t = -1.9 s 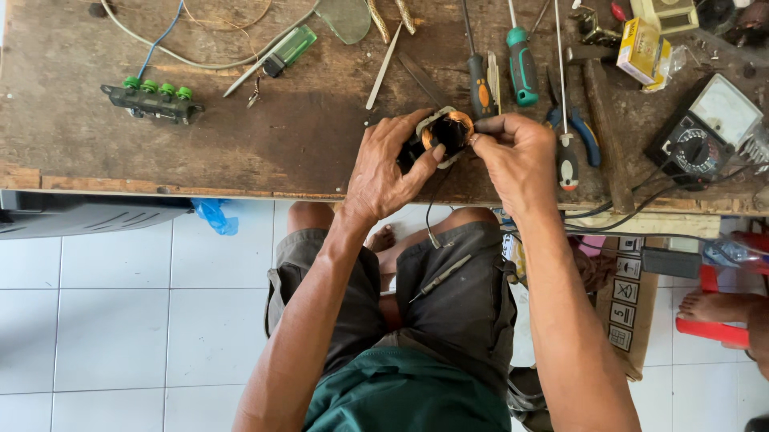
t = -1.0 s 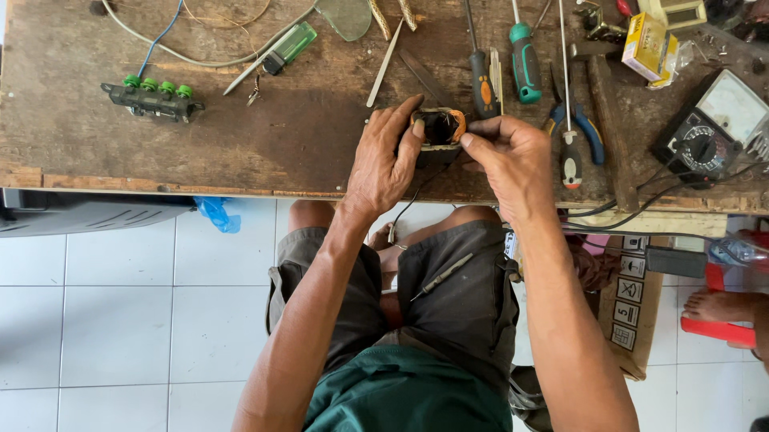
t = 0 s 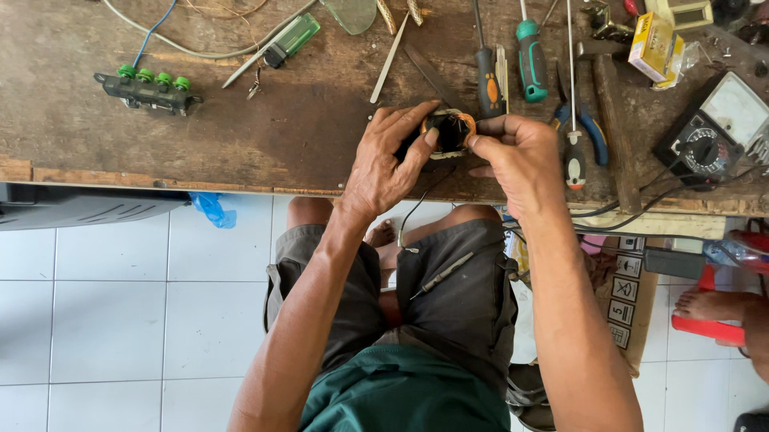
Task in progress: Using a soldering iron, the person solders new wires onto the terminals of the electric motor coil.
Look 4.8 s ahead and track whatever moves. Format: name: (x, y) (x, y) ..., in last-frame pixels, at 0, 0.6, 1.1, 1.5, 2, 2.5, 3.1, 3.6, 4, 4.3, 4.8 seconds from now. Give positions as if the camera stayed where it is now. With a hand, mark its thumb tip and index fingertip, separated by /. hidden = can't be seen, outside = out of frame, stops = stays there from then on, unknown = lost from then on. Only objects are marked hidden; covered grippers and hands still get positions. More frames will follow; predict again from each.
electric motor stator with copper coils: (447, 133) (443, 146) (448, 154) (447, 151) (443, 152) (442, 152) (440, 151) (433, 155) (433, 152) (428, 160) (428, 170)
left hand: (435, 132)/(437, 100) (468, 185)/(432, 102) (463, 189)/(440, 120) (468, 186)/(439, 123) (454, 189)/(444, 125) (457, 188)/(445, 124) (455, 184)/(441, 124) (452, 194)/(427, 123) (454, 180)/(415, 122) (452, 189)/(407, 138) (446, 194)/(404, 153)
right hand: (470, 142)/(470, 128) (473, 159)/(468, 157) (479, 163)/(470, 150) (474, 170)/(470, 159) (474, 180)/(477, 171) (476, 179)/(481, 168) (470, 181)/(475, 165) (462, 193)/(461, 163) (457, 181)/(462, 143) (461, 174)/(462, 150) (452, 182)/(458, 157)

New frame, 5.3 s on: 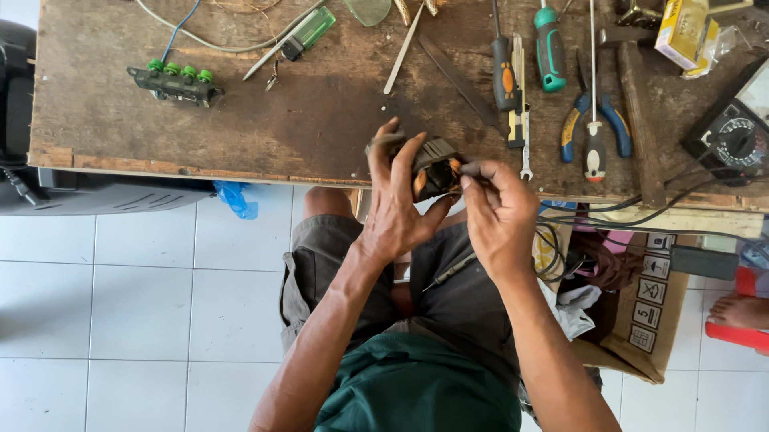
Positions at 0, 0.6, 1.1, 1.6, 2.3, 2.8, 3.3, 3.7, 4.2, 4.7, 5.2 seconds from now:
left hand: (454, 198)/(422, 132) (457, 195)/(424, 150) (457, 193)/(429, 148) (454, 192)/(418, 139) stops
right hand: (466, 176)/(465, 168) (472, 184)/(466, 177) (481, 185)/(472, 180) (473, 185)/(470, 173) (460, 177)/(464, 172) (461, 177)/(464, 177) (456, 176)/(460, 178) (462, 180)/(465, 174) (461, 171)/(469, 169) (468, 174)/(471, 167) (463, 177)/(471, 168)

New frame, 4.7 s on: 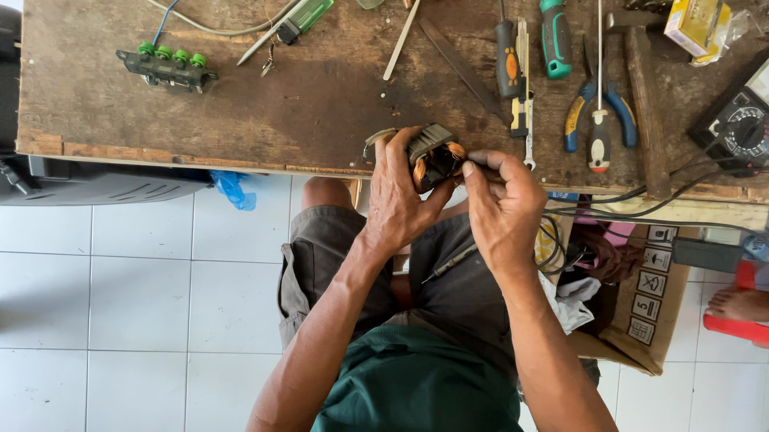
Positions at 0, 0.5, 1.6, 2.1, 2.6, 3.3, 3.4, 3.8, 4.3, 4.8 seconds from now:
right hand: (470, 162)/(473, 155) (464, 165)/(473, 156) (473, 165)/(475, 155) (471, 166)/(474, 157) (471, 165)/(474, 156) (466, 162)/(472, 153) (465, 161)/(472, 153) (464, 158)/(469, 148) (473, 147)/(475, 147) (479, 148)/(472, 140)

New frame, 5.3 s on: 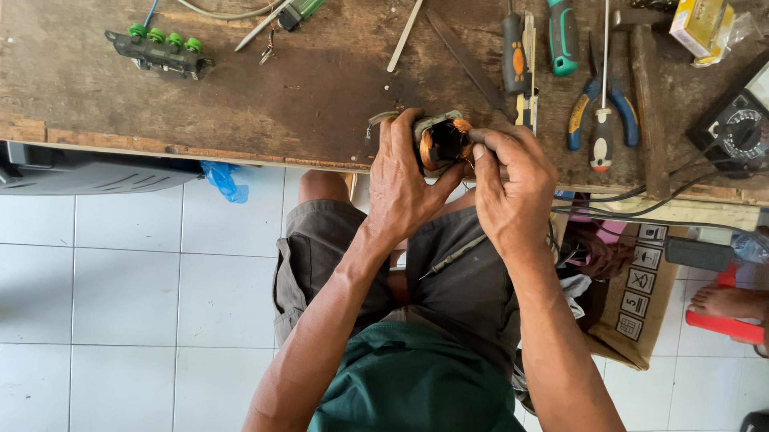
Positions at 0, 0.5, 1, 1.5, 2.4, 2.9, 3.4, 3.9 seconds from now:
right hand: (480, 142)/(469, 133) (481, 142)/(472, 132) (478, 144)/(465, 134) (471, 146)/(468, 133) (481, 151)/(480, 146) (474, 141)/(477, 129) (472, 133)/(469, 131) (464, 131)/(466, 131)

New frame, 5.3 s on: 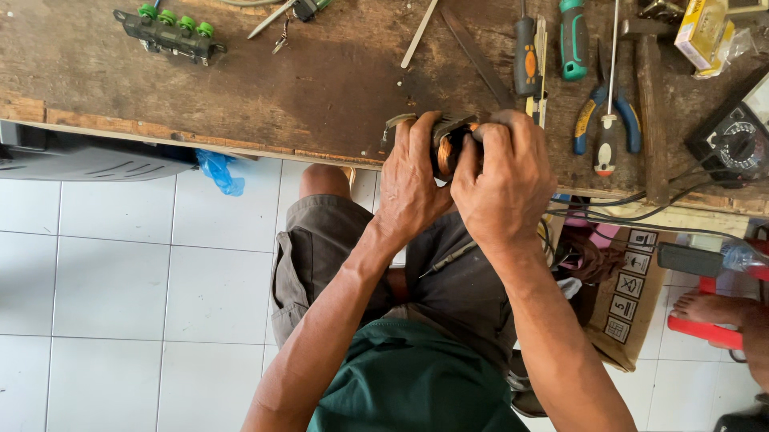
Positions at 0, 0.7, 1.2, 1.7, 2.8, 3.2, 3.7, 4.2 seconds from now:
left hand: (465, 166)/(437, 110) (478, 176)/(443, 112) (484, 161)/(441, 105) (485, 165)/(441, 106) (482, 171)/(446, 109) stops
right hand: (470, 133)/(480, 136) (492, 115)/(497, 115) (499, 139)/(495, 122) (497, 133)/(482, 122) (501, 141)/(485, 130) (504, 141)/(489, 132) (509, 152)/(498, 140) (503, 150)/(489, 140)

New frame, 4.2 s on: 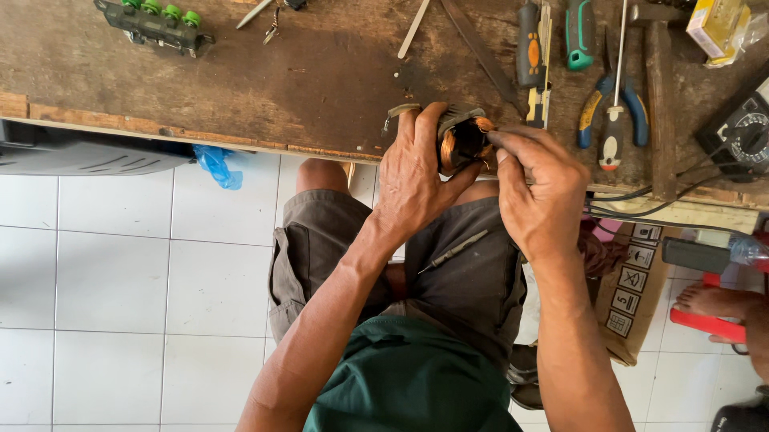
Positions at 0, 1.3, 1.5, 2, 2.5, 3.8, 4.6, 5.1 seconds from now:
left hand: (479, 170)/(444, 105) (481, 169)/(445, 108) (477, 171)/(446, 107) (482, 169)/(444, 106) (482, 166)/(444, 105) (484, 167)/(443, 103) (478, 164)/(454, 110) (474, 153)/(456, 116)
right hand: (503, 145)/(488, 135) (505, 150)/(479, 131) (491, 158)/(468, 146) (508, 160)/(484, 148) (501, 146)/(483, 122) (509, 138)/(508, 121) (492, 161)/(495, 143) (489, 163)/(495, 154)

